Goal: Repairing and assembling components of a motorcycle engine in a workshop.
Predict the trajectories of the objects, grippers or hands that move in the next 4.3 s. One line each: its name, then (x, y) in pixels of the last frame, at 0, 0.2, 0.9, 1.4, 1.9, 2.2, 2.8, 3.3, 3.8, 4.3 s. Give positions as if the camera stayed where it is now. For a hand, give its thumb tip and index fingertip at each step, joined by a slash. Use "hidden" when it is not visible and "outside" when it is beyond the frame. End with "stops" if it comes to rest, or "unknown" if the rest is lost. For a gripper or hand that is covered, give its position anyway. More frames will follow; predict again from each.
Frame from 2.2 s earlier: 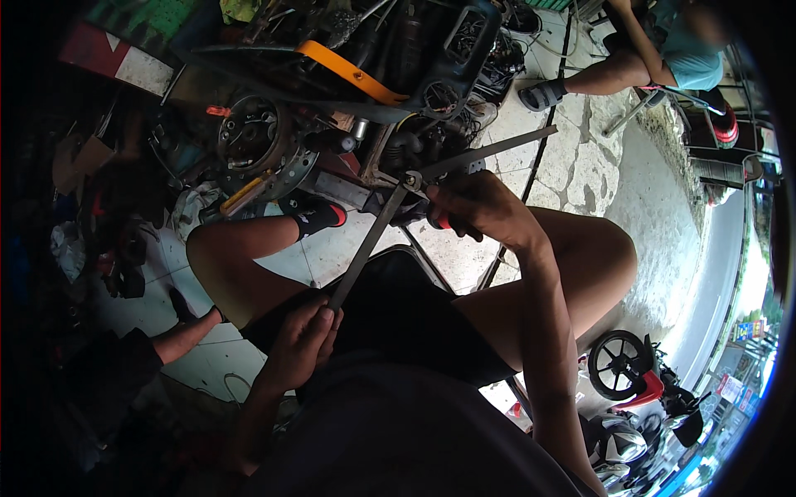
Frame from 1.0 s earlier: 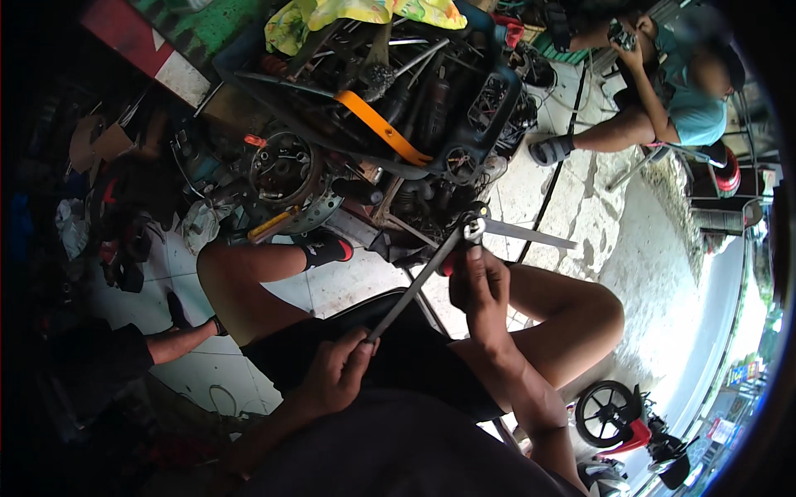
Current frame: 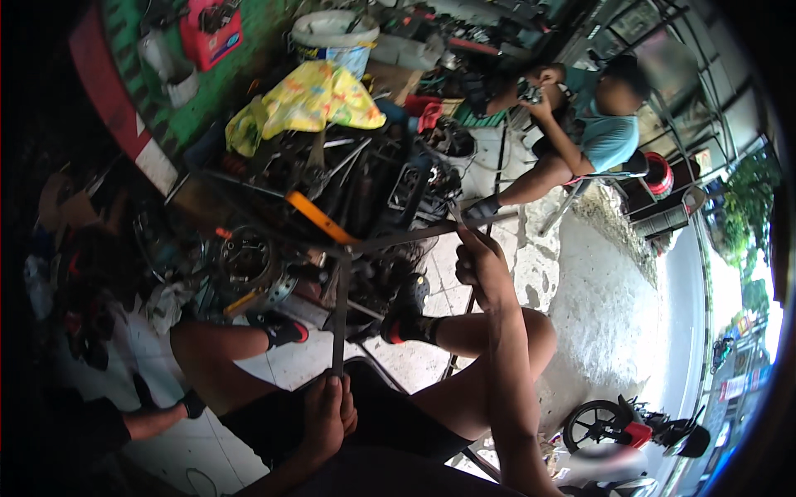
long hinged flat metal bar tool: (346, 252) (408, 261) (359, 198) (381, 206) (378, 218) (373, 223) stops
small steel wrench: (456, 215) (457, 161) (414, 133) (400, 150) (393, 177) stops
left hand: (335, 374)/(353, 389) (353, 384)/(361, 399) (312, 314)/(327, 332) (341, 321)/(354, 332) (319, 342)/(343, 358) (290, 337)/(302, 347) (299, 327)/(308, 331) (306, 324)/(315, 328) (283, 313)/(285, 319) (291, 332)/(287, 330)
right hand: (463, 227)/(460, 238) (452, 173)/(449, 177) (411, 142)/(415, 136) (408, 156)/(405, 141) (414, 186)/(414, 165) (390, 190)/(402, 167) (471, 19)/(480, 30) (454, 59)/(456, 49) (450, 161)/(446, 163) (441, 159)/(439, 158)

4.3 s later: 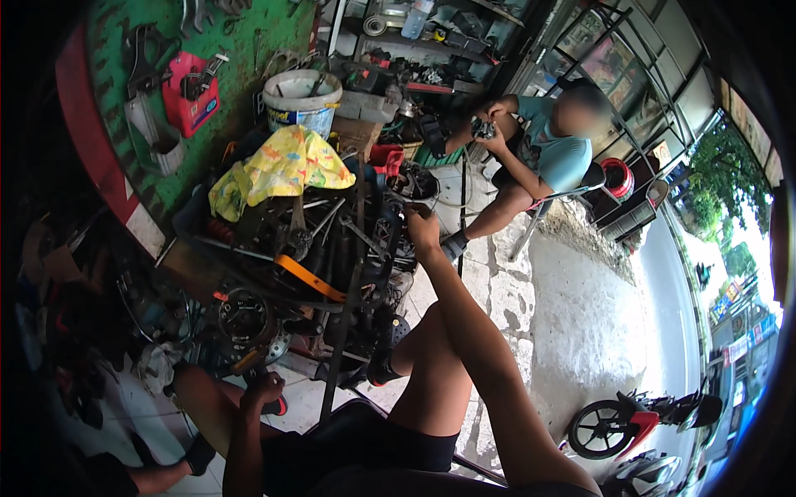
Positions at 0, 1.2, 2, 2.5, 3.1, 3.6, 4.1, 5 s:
orange plastic pry tool: (310, 278) (310, 278) (310, 278) (310, 278) (303, 274) (298, 259) (302, 275) (314, 271)
left hand: (283, 382)/(279, 381) (281, 381)/(282, 370) (271, 381)/(272, 374) (262, 392)/(266, 387) (270, 383)/(268, 388) (235, 379)/(238, 378) (181, 348)/(176, 329) (302, 302)/(302, 302)
right hand: (409, 207)/(407, 207) (378, 184)/(407, 147) unknown

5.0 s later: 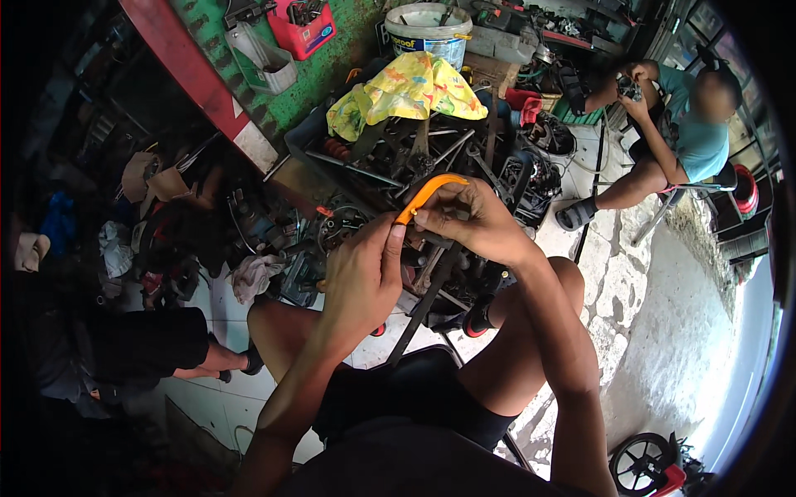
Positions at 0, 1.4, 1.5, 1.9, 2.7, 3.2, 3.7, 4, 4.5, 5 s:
orange plastic pry tool: (420, 196) (423, 185) (408, 183) (391, 197) (380, 185) (418, 162) (417, 162) (417, 162) (389, 155) (353, 182)
left hand: (400, 227)/(402, 229) (404, 216)/(403, 224) (400, 223)/(400, 228) (400, 223)/(393, 224) (386, 230)/(380, 229) (386, 204)/(384, 201) (388, 204)/(385, 199) (390, 198)/(387, 203) (367, 182)/(364, 188) (340, 159)/(355, 131)
right hand: (418, 220)/(414, 213) (415, 208)/(413, 213) (409, 209)/(409, 211) (421, 210)/(432, 198) (400, 209)/(405, 202) (406, 192)/(416, 183) (401, 188)/(396, 183) (403, 188)/(397, 191) (433, 190)/(435, 183) (536, 190)/(531, 179)

